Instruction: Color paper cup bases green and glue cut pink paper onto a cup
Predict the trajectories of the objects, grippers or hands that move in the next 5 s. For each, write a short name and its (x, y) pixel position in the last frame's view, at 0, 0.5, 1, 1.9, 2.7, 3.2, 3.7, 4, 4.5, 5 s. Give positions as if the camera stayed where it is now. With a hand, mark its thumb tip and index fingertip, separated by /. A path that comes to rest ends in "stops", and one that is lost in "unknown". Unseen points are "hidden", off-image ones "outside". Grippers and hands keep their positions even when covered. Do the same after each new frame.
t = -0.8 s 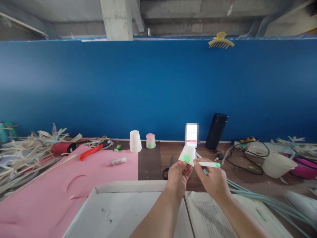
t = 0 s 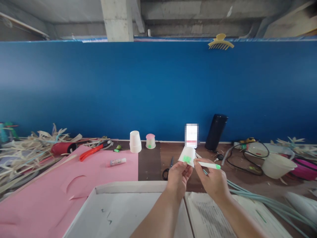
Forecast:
left hand: (187, 162)/(186, 162) (188, 163)/(187, 163) (185, 162)/(183, 162) (184, 161)/(182, 160) (185, 160)/(188, 160) (182, 158)/(185, 160) (177, 157)/(187, 156) (180, 158)/(187, 156) (181, 160)/(185, 159) (188, 162)/(188, 159)
right hand: (197, 163)/(195, 161) (197, 162)/(196, 159) (202, 161)/(201, 156) (196, 161)/(197, 159) (198, 161)/(199, 157) (198, 161)/(198, 157) (195, 162)/(196, 160) (195, 163)/(197, 159) (193, 163)/(197, 161) (195, 163)/(198, 161)

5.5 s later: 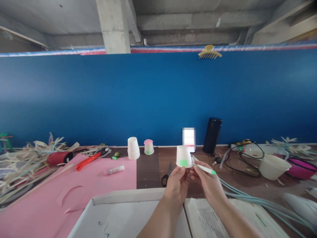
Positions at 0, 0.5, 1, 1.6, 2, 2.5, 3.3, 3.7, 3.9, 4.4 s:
white paper cup with green patch: (184, 157) (182, 158) (187, 161) stops
white marker with green end: (204, 169) (213, 167) (209, 169) (211, 169) (211, 168) (211, 168) (210, 168) (209, 168) (209, 168) (212, 169)
left hand: (185, 166)/(188, 165) (181, 167)/(181, 168) (188, 170)/(188, 171) (191, 171)/(192, 169) stops
right hand: (193, 164)/(195, 162) (200, 164)/(200, 156) (199, 165)/(198, 160) (200, 164)/(198, 160) (200, 164)/(199, 160) (200, 164)/(199, 159) (200, 164)/(198, 160) (198, 164)/(197, 161) (197, 165)/(196, 162) (200, 164)/(200, 159)

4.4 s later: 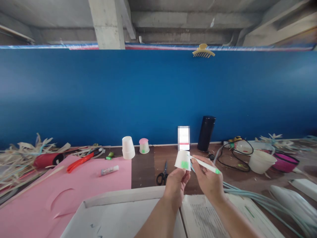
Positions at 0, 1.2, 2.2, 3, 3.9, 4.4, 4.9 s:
white paper cup with green patch: (183, 160) (179, 157) (175, 155) stops
white marker with green end: (206, 165) (200, 163) (197, 165) (197, 155) (193, 157) stops
left hand: (186, 169)/(187, 168) (182, 166)/(182, 164) (177, 162)/(178, 163) stops
right hand: (194, 161)/(194, 157) (191, 160)/(191, 154) (187, 162)/(186, 158) (187, 151)/(187, 150) (183, 155)/(183, 152) stops

